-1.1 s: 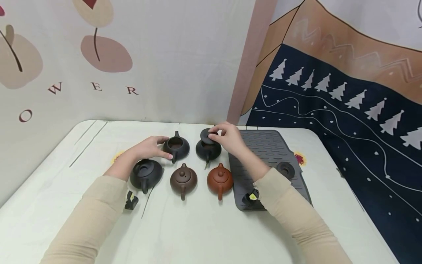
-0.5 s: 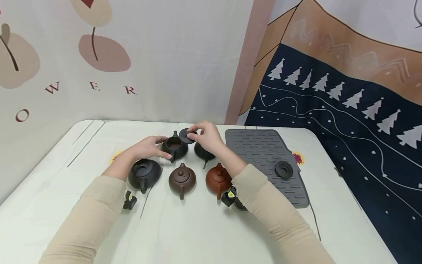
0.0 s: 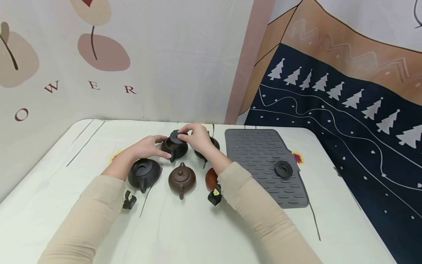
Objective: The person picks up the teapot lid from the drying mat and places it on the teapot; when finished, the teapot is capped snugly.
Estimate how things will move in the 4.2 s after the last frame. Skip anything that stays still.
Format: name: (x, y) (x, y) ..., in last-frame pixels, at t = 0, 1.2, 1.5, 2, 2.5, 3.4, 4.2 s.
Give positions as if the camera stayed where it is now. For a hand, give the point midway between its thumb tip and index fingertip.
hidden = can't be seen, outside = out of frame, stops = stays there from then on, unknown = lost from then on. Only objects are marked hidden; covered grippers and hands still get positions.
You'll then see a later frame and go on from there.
right hand: (172, 134) (165, 140) (167, 137) (170, 132) (177, 132) (218, 144) (264, 155)

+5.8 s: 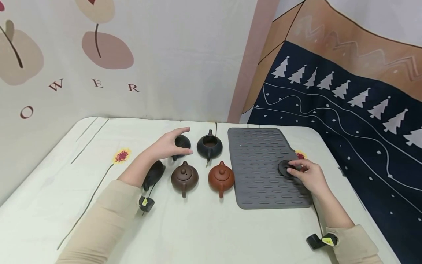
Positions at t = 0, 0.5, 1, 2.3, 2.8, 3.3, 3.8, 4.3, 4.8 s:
round black teapot lid: (286, 169) (286, 169) (286, 169) (282, 166) (273, 160) (258, 150) (244, 142) (230, 135) (220, 133)
left hand: (185, 140) (197, 143) (200, 145) unknown
right hand: (284, 166) (284, 168) (284, 168) (279, 165) (269, 159) (255, 150) (239, 141) (226, 134) (216, 132)

